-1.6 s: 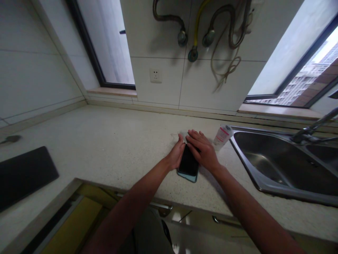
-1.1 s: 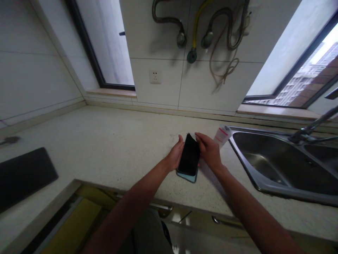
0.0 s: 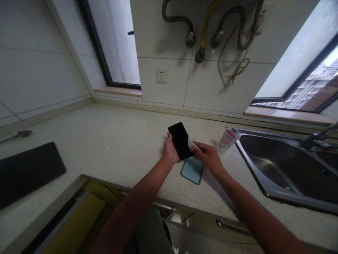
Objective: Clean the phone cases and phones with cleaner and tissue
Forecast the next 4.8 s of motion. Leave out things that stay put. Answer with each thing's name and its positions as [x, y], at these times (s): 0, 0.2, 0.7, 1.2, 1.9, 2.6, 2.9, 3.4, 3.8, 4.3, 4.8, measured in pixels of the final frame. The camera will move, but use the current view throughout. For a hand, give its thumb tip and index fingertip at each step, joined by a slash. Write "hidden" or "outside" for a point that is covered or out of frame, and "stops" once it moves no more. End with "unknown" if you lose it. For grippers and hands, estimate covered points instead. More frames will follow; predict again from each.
white smartphone with black screen: [181, 140] [181, 141] [184, 140] [176, 140] [185, 149] [188, 155] [188, 153] [188, 151] [188, 152] [190, 158] [190, 157]
white tissue: [191, 144] [192, 147] [196, 142] [176, 149] [186, 140] [188, 138] [183, 145] [191, 137] [194, 133] [192, 136] [185, 140]
left hand: [169, 132]/[183, 133] [169, 132]/[183, 132] [176, 129]/[184, 131] [176, 131]/[182, 134] [174, 130]/[194, 134] [180, 135]/[201, 140] [177, 133]/[200, 138] [176, 131]/[198, 137] [178, 132]/[198, 139] [185, 136]/[204, 146] unknown
right hand: [191, 148]/[188, 143] [189, 149]/[188, 150] [194, 145]/[193, 148] [183, 161]/[175, 154] [192, 148]/[188, 140] [190, 151]/[184, 141] [189, 155]/[181, 152] [199, 145]/[193, 139] [199, 144]/[194, 134] [199, 145]/[193, 135] [193, 151]/[184, 143]

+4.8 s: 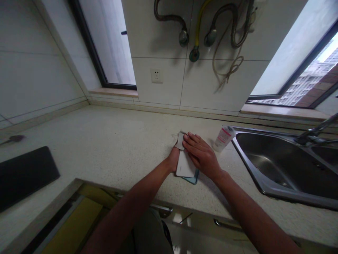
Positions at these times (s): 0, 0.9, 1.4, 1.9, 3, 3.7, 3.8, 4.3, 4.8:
white smartphone with black screen: [187, 157] [186, 154] [188, 155] [189, 161] [190, 162] [181, 149] [179, 148] [181, 152] [183, 156]
white tissue: [180, 140] [196, 136] [201, 136] [193, 136] [194, 136] [199, 152] [201, 152] [201, 154] [201, 158]
right hand: [188, 151]/[179, 143] [202, 140]/[196, 138] [204, 136]/[203, 136] [198, 138]/[197, 137] [199, 138]/[199, 139] [200, 136]/[198, 142] [200, 136]/[199, 142] [200, 149]/[204, 149] [201, 153]/[202, 153]

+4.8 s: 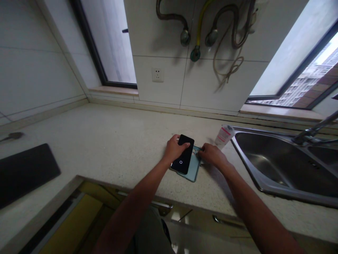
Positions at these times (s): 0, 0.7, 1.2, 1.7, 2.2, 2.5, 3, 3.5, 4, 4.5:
white smartphone with black screen: [183, 155] [184, 153] [185, 152] [185, 151] [181, 144] [181, 142] [178, 138] [179, 140] [181, 140] [180, 143]
light blue phone case: [192, 165] [191, 160] [192, 157] [187, 154] [182, 146] [181, 143] [177, 140] [178, 143] stops
white tissue: [200, 157] [200, 151] [198, 150] [196, 152] [193, 150] [196, 149] hidden hidden hidden hidden
left hand: [190, 144]/[183, 139] [183, 139]/[184, 139] [184, 137]/[182, 135] [185, 137]/[182, 129] [180, 132]/[176, 129] [179, 131]/[175, 127] [171, 128]/[168, 128] [165, 125]/[168, 129] [171, 131]/[169, 131] [176, 131]/[172, 130]
right hand: [200, 151]/[201, 152] [196, 139]/[197, 141] [198, 137]/[196, 138] [194, 139]/[193, 138] [191, 139]/[189, 144] [193, 141]/[194, 141] [187, 142]/[189, 150] [185, 150]/[190, 149] [188, 146]/[192, 146] [186, 150]/[190, 152]

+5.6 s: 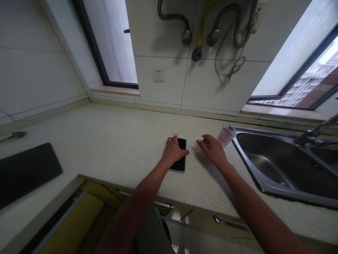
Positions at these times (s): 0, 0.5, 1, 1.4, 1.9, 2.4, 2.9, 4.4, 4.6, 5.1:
white smartphone with black screen: [178, 155] [179, 157] [177, 156] [177, 156] [177, 156] [177, 156] [177, 152] [174, 149] [174, 149] [172, 147]
light blue phone case: [178, 157] [178, 159] [177, 158] [177, 158] [177, 158] [177, 158] [177, 153] [174, 150] stops
left hand: [187, 152]/[177, 137] [186, 149]/[179, 140] [166, 144]/[168, 149] [168, 145]/[169, 149] [168, 144]/[168, 146] [177, 147]/[172, 146] [175, 142]/[171, 145] [169, 129]/[169, 139] [168, 129]/[169, 139] [165, 128]/[169, 138]
right hand: [198, 141]/[200, 138] [190, 152]/[189, 153] [192, 158]/[195, 165] [190, 157]/[190, 163] [189, 152]/[189, 153] [184, 155]/[186, 161] [181, 155]/[179, 143] [182, 167]/[176, 157] stops

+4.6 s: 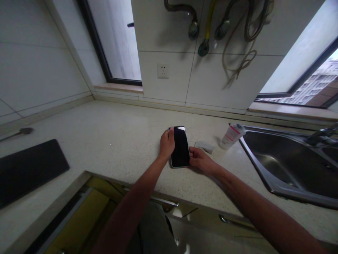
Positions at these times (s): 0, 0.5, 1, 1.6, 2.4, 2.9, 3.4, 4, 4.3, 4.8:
white smartphone with black screen: [180, 147] [177, 145] [178, 141] [181, 136] [182, 139] [180, 140] [180, 140] [180, 141] [180, 142] [184, 142]
light blue phone case: [180, 148] [178, 147] [179, 142] [184, 135] [184, 136] [179, 138] [180, 137] [179, 138] [179, 139] [195, 134]
left hand: [173, 127]/[174, 137] [170, 125]/[174, 136] [170, 127]/[172, 133] [192, 147]/[180, 135] [191, 151]/[182, 138] [185, 150]/[185, 145] [185, 152]/[187, 148] [182, 152]/[187, 146] [182, 152]/[187, 146] [180, 155]/[190, 145]
right hand: [187, 165]/[181, 155] [188, 165]/[181, 155] [188, 156]/[184, 150] [190, 152]/[188, 144] [192, 155]/[184, 146] [189, 152]/[184, 145] [188, 152]/[182, 144] [190, 152]/[183, 142] [190, 152]/[182, 143] [209, 139]/[204, 132]

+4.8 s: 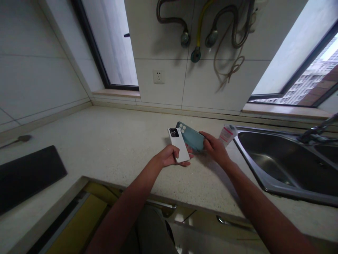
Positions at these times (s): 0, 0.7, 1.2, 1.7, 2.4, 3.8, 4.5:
white smartphone with black screen: [179, 145] [168, 139] [164, 142] [166, 143] stops
light blue phone case: [191, 136] [190, 143] [185, 150] stops
white and pink cleaner tube: [227, 135] [227, 135] [227, 135] [227, 135] [227, 135] [222, 136] [206, 133]
left hand: [177, 157]/[187, 147] [175, 142]/[163, 131] [172, 144]/[160, 135] [171, 146]/[160, 138] [170, 142]/[163, 139] [189, 151]/[190, 152] [193, 130]/[194, 136]
right hand: [204, 140]/[199, 134] [198, 145]/[199, 140] [194, 154]/[192, 148] [191, 157]/[188, 148] [200, 147]/[201, 145] [227, 129]/[228, 129] [211, 131]/[209, 132]

